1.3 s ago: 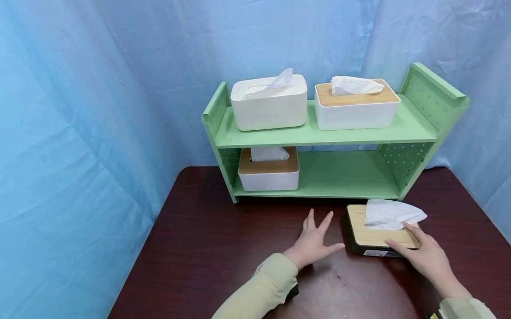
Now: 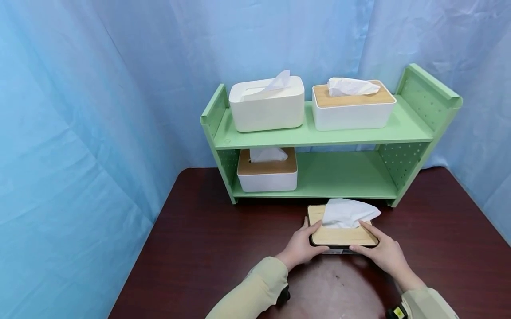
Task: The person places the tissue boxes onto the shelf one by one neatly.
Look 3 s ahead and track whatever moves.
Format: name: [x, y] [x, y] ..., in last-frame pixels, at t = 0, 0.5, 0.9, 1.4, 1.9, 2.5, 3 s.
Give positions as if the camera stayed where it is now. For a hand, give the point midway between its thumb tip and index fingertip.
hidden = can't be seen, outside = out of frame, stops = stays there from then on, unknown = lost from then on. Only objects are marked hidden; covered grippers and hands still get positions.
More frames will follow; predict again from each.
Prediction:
black tissue box with wooden lid: [342, 227] [341, 213] [340, 200] [342, 194] [343, 186] stops
left hand: [329, 232] [327, 221] [326, 207] [328, 199] [329, 191] [327, 187] [327, 201]
right hand: [358, 233] [358, 220] [357, 205] [358, 198] [359, 189] [361, 185] [371, 197]

